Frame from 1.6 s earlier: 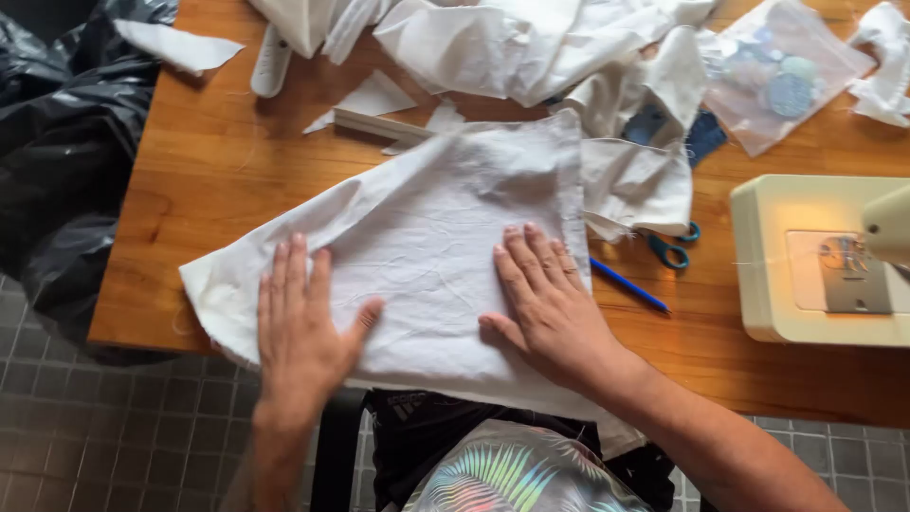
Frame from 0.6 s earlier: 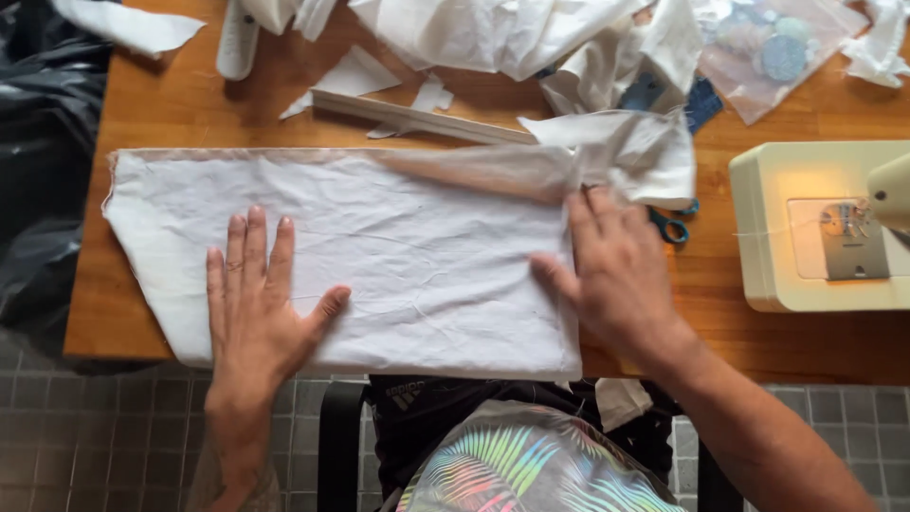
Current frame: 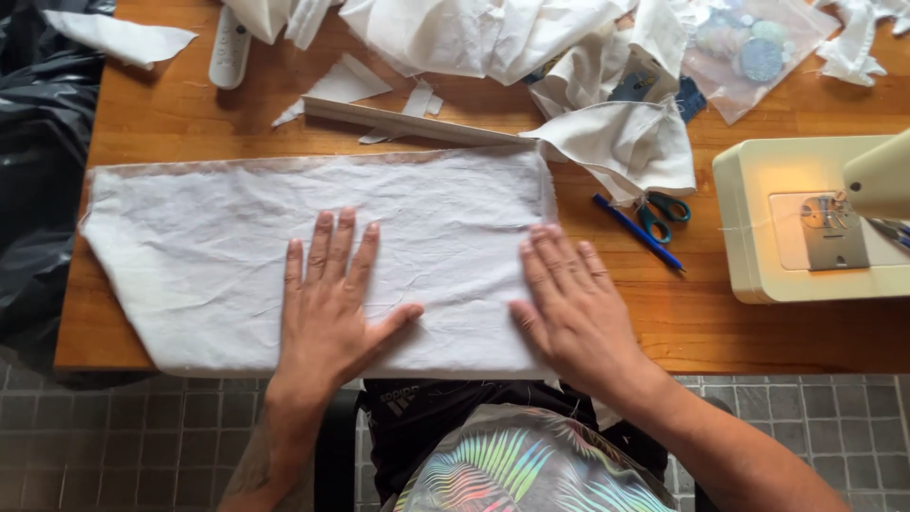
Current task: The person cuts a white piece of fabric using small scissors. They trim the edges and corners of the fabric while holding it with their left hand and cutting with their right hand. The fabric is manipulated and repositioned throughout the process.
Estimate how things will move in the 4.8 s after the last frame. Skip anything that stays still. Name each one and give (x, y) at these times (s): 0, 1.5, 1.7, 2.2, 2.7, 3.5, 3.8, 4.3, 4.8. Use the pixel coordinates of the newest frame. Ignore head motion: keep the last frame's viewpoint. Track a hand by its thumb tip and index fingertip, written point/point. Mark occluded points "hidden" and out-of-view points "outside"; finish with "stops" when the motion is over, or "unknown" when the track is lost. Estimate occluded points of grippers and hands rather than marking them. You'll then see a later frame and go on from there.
white hemmed fabric piece: (334, 263) (348, 247) (346, 244) (328, 259) (329, 256) (353, 256) (368, 268) (370, 266) (377, 273)
small blue thread snips: (893, 230) (893, 230) (893, 230) (896, 238) (778, 347) (615, 352) (642, 378) (607, 387) (580, 430)
left hand: (418, 309)/(373, 219) (507, 237)/(497, 197) (508, 279)/(466, 215) (501, 293)/(503, 274) (545, 309)/(542, 309) (581, 401)/(586, 395) (573, 379)/(580, 394) (564, 384)/(567, 380) (568, 393)/(567, 381)
right hand: (510, 305)/(522, 238) (657, 226)/(652, 213) (623, 251)/(608, 242) (904, 262)/outside (768, 364)/(770, 327) (573, 341)/(569, 346) (598, 365)/(589, 370) (611, 408)/(580, 392) (595, 432)/(562, 435)

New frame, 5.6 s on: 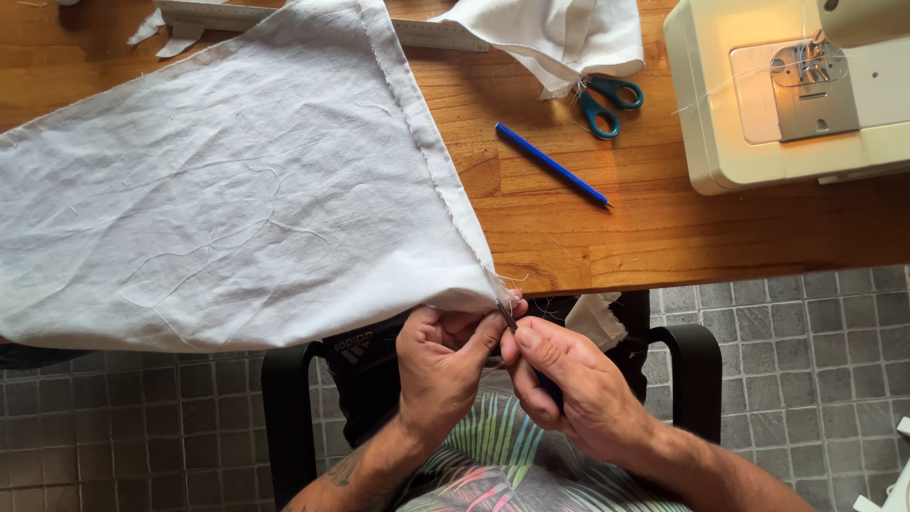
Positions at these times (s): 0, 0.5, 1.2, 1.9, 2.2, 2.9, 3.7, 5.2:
small blue thread snips: (526, 353) (523, 350) (551, 286) (558, 289) (540, 329) (534, 361) (529, 359) (525, 361)
left hand: (508, 315)/(509, 302) (502, 313)/(506, 297) (508, 322)/(502, 305) (497, 309)/(505, 327) (499, 311)/(509, 308) (511, 323)/(509, 313) (508, 324)/(499, 327) (503, 330)/(498, 321)
right hand: (524, 331)/(504, 360) (518, 331)/(498, 362) (499, 297)/(502, 297) (521, 293)/(522, 302) (548, 347)/(521, 361) (531, 335)/(522, 385) (526, 343)/(520, 387) (524, 339)/(522, 388)

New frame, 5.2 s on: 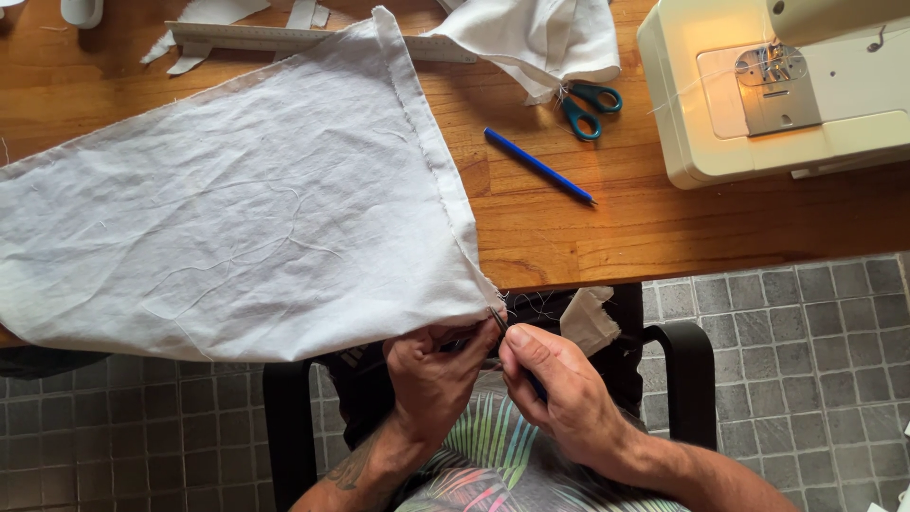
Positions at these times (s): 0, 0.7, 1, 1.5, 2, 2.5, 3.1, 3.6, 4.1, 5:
white hemmed fabric piece: (259, 213) (257, 211) (259, 213) (261, 212) (262, 212) (265, 215) (274, 217) (275, 212) (281, 214) (285, 213)
small blue thread snips: (515, 348) (516, 345) (514, 340) (514, 339) (517, 340) (521, 340) (526, 337) (525, 338) (526, 322) (516, 327)
left hand: (495, 324)/(491, 315) (497, 324)/(492, 320) (495, 322)/(489, 318) (499, 321)/(493, 315) (499, 321)/(490, 333) (500, 320)/(489, 332) (504, 327)/(497, 338) (501, 324)/(503, 329) (498, 315)/(490, 300) (496, 313)/(492, 311)
right hand: (514, 330)/(514, 378) (512, 322)/(513, 370) (510, 322)/(512, 367) (510, 322)/(509, 367) (513, 317)/(513, 362) (516, 314)/(515, 360) (520, 309)/(517, 353) (521, 314)/(519, 356) (527, 309)/(515, 353) (523, 316)/(512, 358)

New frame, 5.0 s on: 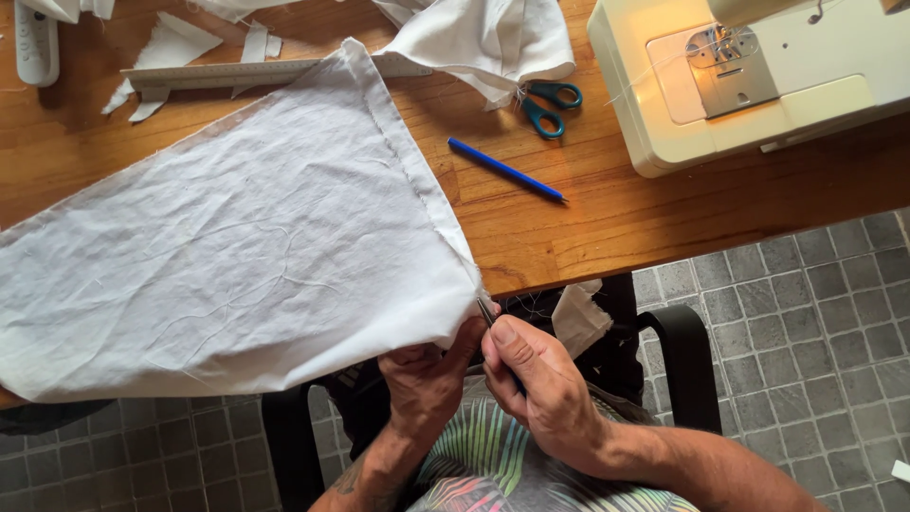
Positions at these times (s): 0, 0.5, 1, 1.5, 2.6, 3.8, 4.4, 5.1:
white hemmed fabric piece: (256, 246) (255, 240) (247, 249) (255, 252) (257, 254) (235, 265) (227, 284) (222, 295)
small blue thread snips: (496, 334) (531, 293) (524, 299) (539, 296) (503, 364) (496, 346) (481, 346) (469, 294)
left hand: (479, 320)/(475, 319) (476, 329)/(456, 307) (454, 319)/(464, 314) (481, 325)/(477, 312) (467, 337)/(482, 316) (473, 329)/(471, 306) (463, 322)/(457, 324) (439, 329)/(409, 322)
right hand: (501, 323)/(495, 366) (493, 300)/(503, 299) (481, 313)/(485, 320) (520, 312)/(513, 342) (492, 351)/(509, 395) (493, 336)/(506, 386) (476, 341)/(494, 388) (435, 329)/(464, 324)

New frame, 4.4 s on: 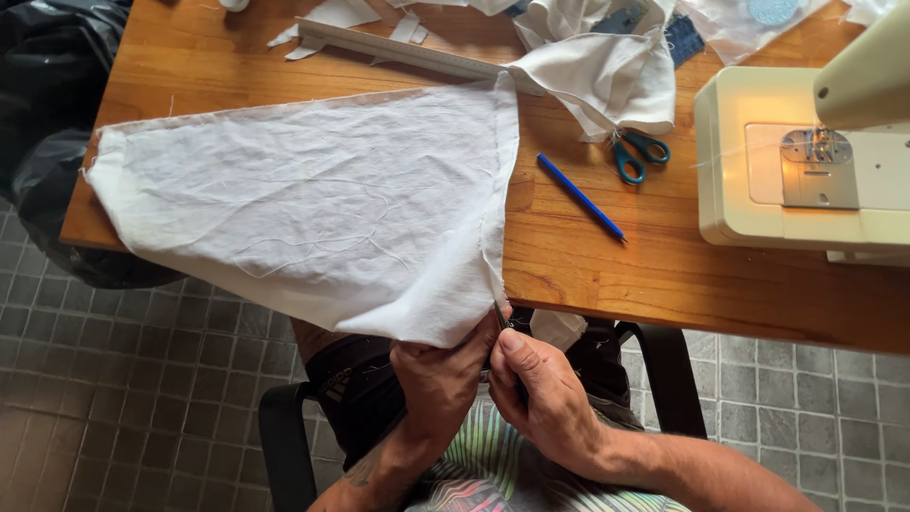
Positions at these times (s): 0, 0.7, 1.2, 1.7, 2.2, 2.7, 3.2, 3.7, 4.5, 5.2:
white hemmed fabric piece: (327, 206) (313, 218) (318, 224) (308, 228) (313, 249) (302, 238) (307, 233) (312, 242) stops
small blue thread snips: (509, 341) (515, 292) (497, 289) (535, 254) (514, 278) (509, 283) (533, 310) (512, 372) (507, 368) (503, 352)
left hand: (503, 312)/(498, 312) (478, 313)/(454, 299) (376, 290)/(482, 288) (439, 293)/(398, 240) (456, 305)/(475, 298) (463, 308)/(468, 282) (488, 315)/(466, 315) (490, 337)/(486, 316) (490, 333)/(472, 318) (480, 339)/(476, 331)
right hand: (507, 335)/(507, 384) (475, 311)/(500, 318) (462, 310)/(472, 315) (500, 261)/(507, 272) (482, 284)/(487, 298) (480, 290)/(487, 301) (511, 322)/(515, 351) (505, 345)/(511, 400) (502, 344)/(505, 397) (502, 338)/(513, 394)

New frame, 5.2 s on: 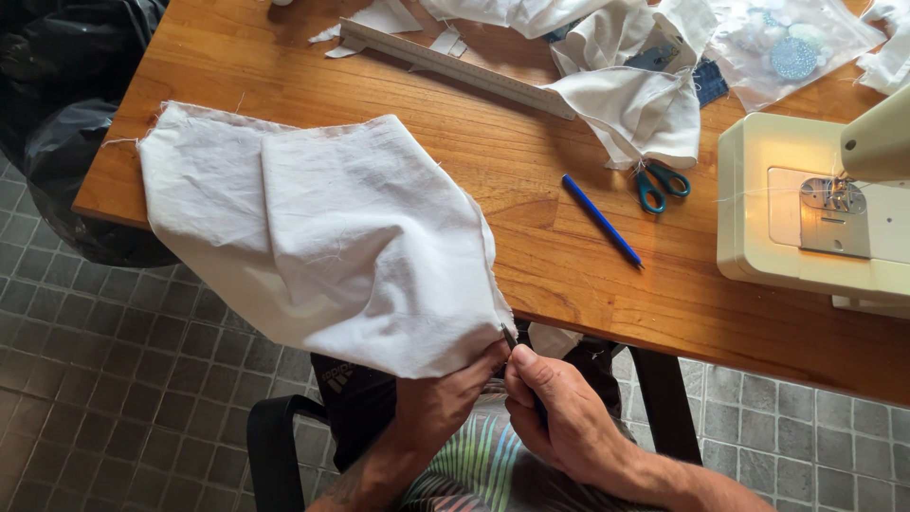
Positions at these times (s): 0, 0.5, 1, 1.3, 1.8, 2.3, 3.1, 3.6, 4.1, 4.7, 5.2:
small blue thread snips: (522, 363) (527, 377) (526, 376) (525, 374) (524, 373) (527, 360) (525, 360) (497, 350) (569, 312) (585, 330) (573, 332)
left hand: (493, 349)/(490, 341) (506, 338)/(480, 321) (507, 337)/(478, 318) (506, 339)/(478, 322) (504, 338)/(490, 316) (501, 339)/(481, 324) (509, 329)/(489, 305) (485, 312)/(465, 290) (495, 317)/(472, 298) (495, 325)/(481, 316) (504, 325)/(480, 333)
right hand: (522, 348)/(528, 405) (525, 353)/(528, 410) (523, 353)/(526, 409) (522, 351)/(527, 409) (521, 347)/(525, 404) (527, 336)/(528, 396) (527, 338)/(524, 394) (509, 347)/(517, 404) (507, 316)/(550, 332) (523, 333)/(568, 349) (529, 328)/(556, 348)

